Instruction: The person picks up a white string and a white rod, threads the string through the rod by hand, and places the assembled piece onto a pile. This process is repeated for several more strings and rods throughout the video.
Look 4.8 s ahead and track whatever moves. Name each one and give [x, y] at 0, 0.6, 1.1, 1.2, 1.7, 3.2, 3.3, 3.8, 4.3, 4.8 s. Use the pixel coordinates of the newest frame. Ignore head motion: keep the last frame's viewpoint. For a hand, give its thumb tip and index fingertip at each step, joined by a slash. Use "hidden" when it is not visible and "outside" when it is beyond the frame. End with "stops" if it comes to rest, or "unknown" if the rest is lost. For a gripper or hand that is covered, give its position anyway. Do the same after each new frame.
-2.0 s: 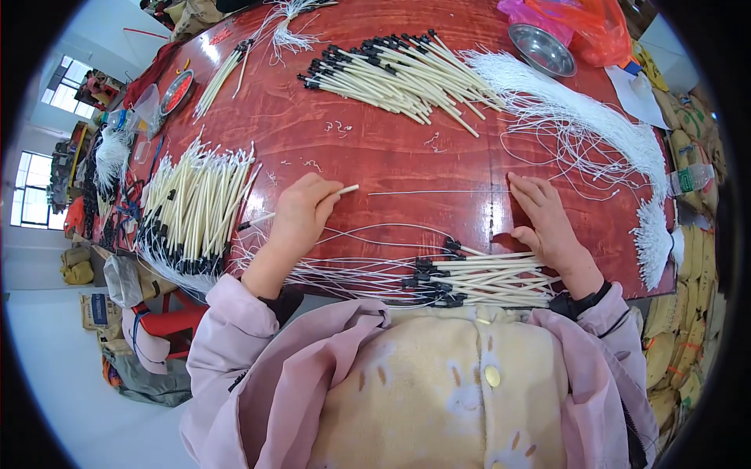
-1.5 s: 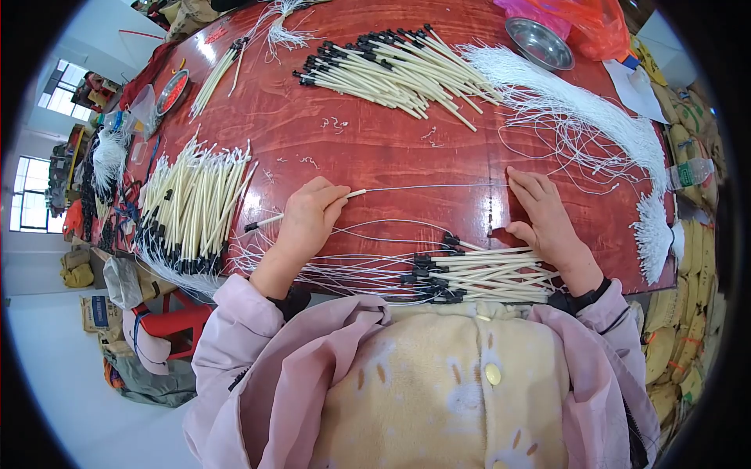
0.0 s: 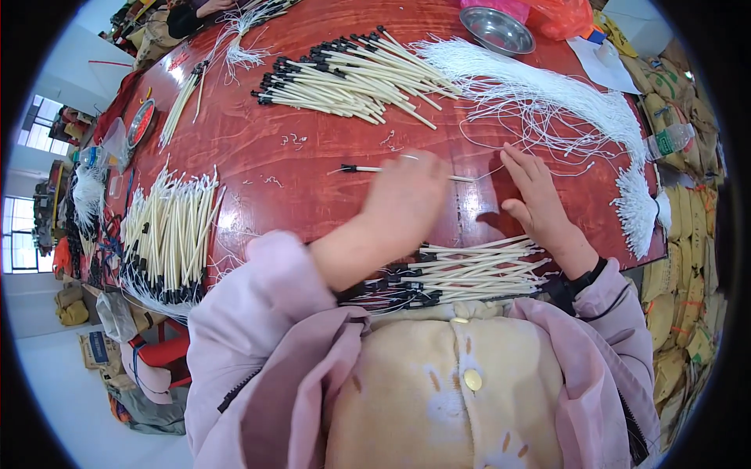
white rod with black tip: [407, 174] [417, 190] [468, 245] [468, 245] hidden hidden hidden hidden hidden hidden
white rod with black tip: hidden hidden hidden hidden hidden hidden [318, 99] [303, 135] [247, 230] [255, 232]
white string: [483, 176] [328, 176] [310, 242] [310, 242] hidden hidden hidden hidden hidden hidden
white string: hidden [553, 180] [553, 180] [553, 180] [550, 168] [398, 186] [397, 187] [393, 188] stops
left hand: [432, 195]/[434, 167] [289, 171]/[287, 169] [199, 256]/[188, 245] [255, 225]/[242, 202] [505, 175]/[506, 167] [334, 116]/[333, 104] [343, 109]/[346, 100] [349, 142]/[356, 134] [283, 211]/[284, 205] [292, 216]/[292, 208]
right hand: [495, 208]/[504, 153] [477, 188]/[477, 186] [526, 257]/[522, 238] [535, 228]/[530, 201] [545, 208]/[538, 178] [476, 224]/[477, 167] [477, 223]/[477, 168] [477, 219]/[477, 167] [474, 214]/[476, 165] [472, 214]/[476, 167]

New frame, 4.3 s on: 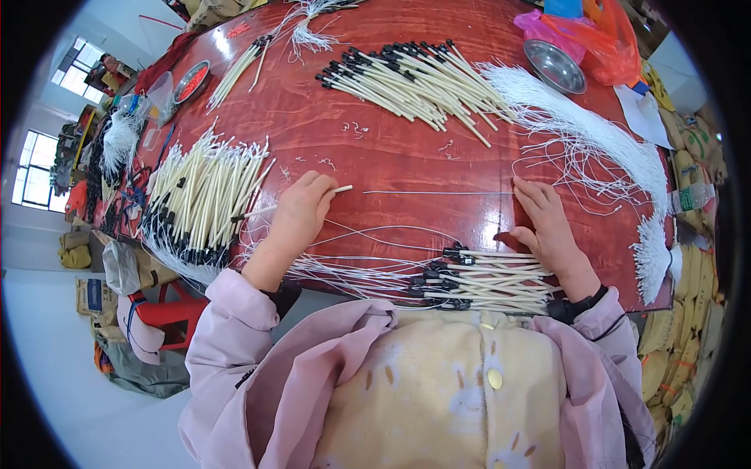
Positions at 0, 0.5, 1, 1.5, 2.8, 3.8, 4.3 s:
white rod with black tip: [293, 203] [301, 207] [338, 189] [451, 188] hidden hidden hidden
white string: [446, 192] [446, 193] [466, 190] [521, 193] hidden hidden hidden
white string: hidden hidden hidden hidden [517, 180] [533, 210] [496, 206]
left hand: [333, 193]/[336, 187] [341, 199]/[343, 192] [379, 188]/[382, 183] [456, 205]/[451, 185] [488, 185]/[492, 173] [508, 204]/[507, 197] [391, 184]/[386, 189]
right hand: [511, 233]/[519, 189] [508, 233]/[519, 191] [508, 236]/[519, 189] [515, 213]/[526, 168] [534, 216]/[538, 182] [544, 246]/[551, 210] [578, 231]/[589, 198]

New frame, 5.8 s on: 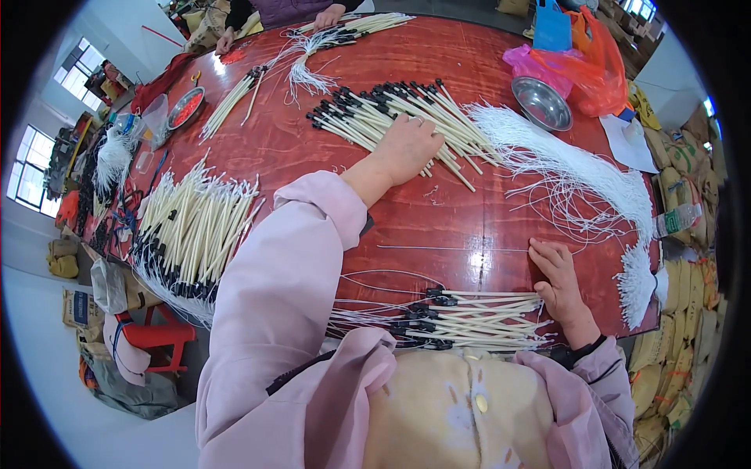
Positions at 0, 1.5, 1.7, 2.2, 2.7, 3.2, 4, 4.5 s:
white rod with black tip: [399, 137] [312, 243] [339, 239] [395, 233] [440, 236] [429, 232] [439, 228] [440, 231]
white string: [464, 249] [462, 242] [469, 242] [485, 242] [500, 246] [493, 242] [499, 235] [382, 224]
left hand: [425, 147]/[430, 144] [359, 242]/[363, 233] unknown

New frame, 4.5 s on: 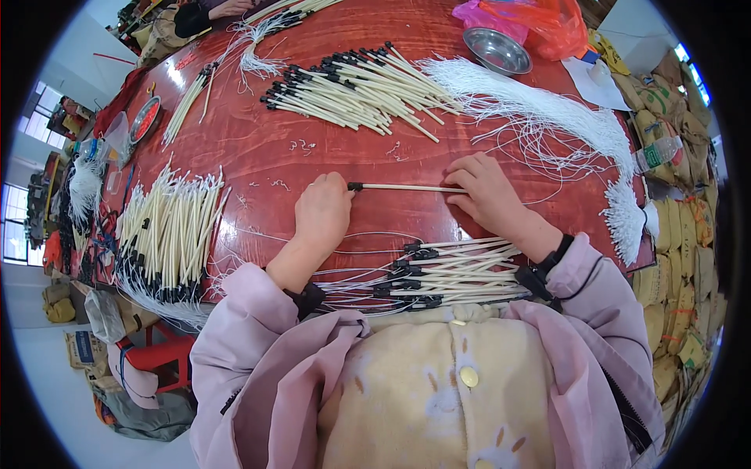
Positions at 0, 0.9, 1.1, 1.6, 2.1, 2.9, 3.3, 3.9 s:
white rod with black tip: [408, 188] [468, 240] hidden hidden hidden hidden hidden hidden
white string: [350, 191] [304, 246] hidden hidden hidden hidden hidden hidden
white string: hidden hidden hidden [540, 178] [522, 188] [448, 191] [433, 199] [428, 204]
left hand: [351, 196]/[337, 187] [211, 256]/[199, 240] [372, 186]/[366, 165] [504, 195]/[508, 187] [501, 198]/[502, 193] [340, 201]/[333, 204] [340, 203]/[334, 207] [335, 190]/[322, 189]
right hand: [457, 198]/[454, 177] [517, 262]/[517, 241] [522, 219]/[526, 184] [522, 227]/[528, 194] [522, 228]/[527, 197] [537, 209]/[542, 177] [509, 237]/[502, 189] [512, 235]/[503, 195]

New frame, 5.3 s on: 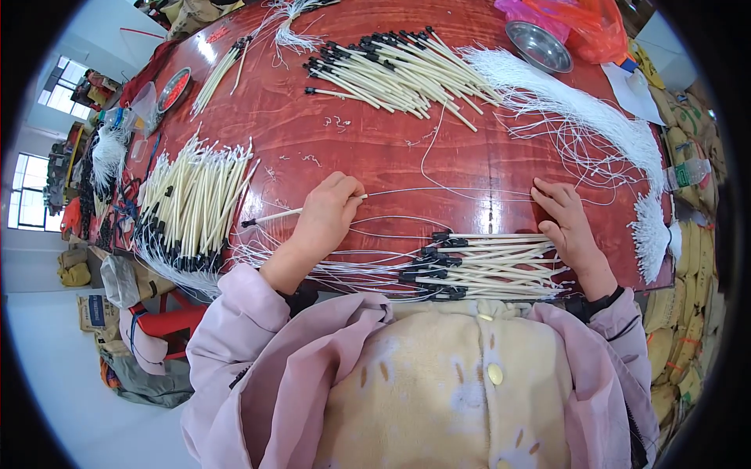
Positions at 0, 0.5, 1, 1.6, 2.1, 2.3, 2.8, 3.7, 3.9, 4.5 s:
white rod with black tip: [305, 210] [319, 205] [466, 176] [469, 176] [480, 186] [497, 201] [490, 235] hidden hidden hidden
white string: [452, 189] [459, 188] [537, 176] [410, 171] [416, 188] [402, 196] [353, 227] hidden hidden hidden
white string: [458, 193] [458, 193] [458, 193] [458, 193] [458, 193] [458, 193] [458, 193] [493, 192] [484, 192] [478, 189]
left hand: [359, 199]/[358, 193] [377, 193]/[379, 187] [517, 198]/[520, 183] [409, 177]/[403, 169] [432, 192]/[429, 195] [368, 201]/[368, 208] [281, 216]/[277, 194] [426, 176]/[427, 149] [401, 171]/[403, 148] [395, 183]/[391, 175]
right hand: [538, 225]/[536, 191] [536, 225]/[536, 191] [523, 218]/[527, 175] [501, 182]/[502, 176] [531, 192]/[539, 191] [549, 213]/[560, 213] [537, 265]/[538, 234] [554, 231]/[558, 197] stops

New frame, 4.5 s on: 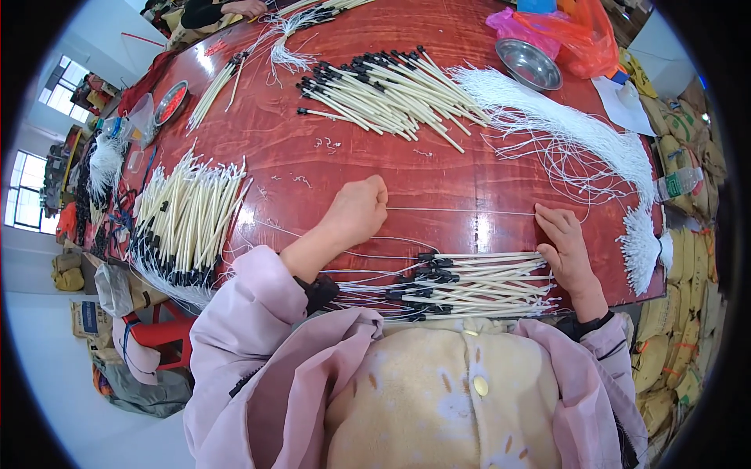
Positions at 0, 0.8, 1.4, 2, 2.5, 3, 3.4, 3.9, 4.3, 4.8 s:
white rod with black tip: [327, 115] [325, 117] [295, 227] [305, 225] [381, 203] [418, 204] [434, 214] [475, 255] hidden hidden
white string: [464, 210] [465, 215] [464, 211] [461, 211] [483, 210] [490, 210] [344, 201] [320, 245] hidden hidden
white string: hidden hidden hidden hidden hidden hidden hidden [528, 233] [527, 235] [530, 206]
left hand: [382, 204]/[379, 196] [358, 123]/[364, 119] [340, 216]/[343, 208] [350, 214]/[354, 204] [425, 211]/[429, 207] [369, 197]/[350, 189] [315, 194]/[310, 195] [224, 256]/[216, 249] [494, 226]/[499, 216] [503, 188]/[500, 183]
right hand: [537, 247]/[539, 216] [533, 250]/[535, 219] [534, 246]/[535, 217] [531, 247]/[534, 218] [503, 256]/[505, 213] [491, 219]/[492, 184] [486, 215]/[490, 216] [531, 289]/[538, 275] [537, 247]/[541, 237] [553, 228]/[556, 226]

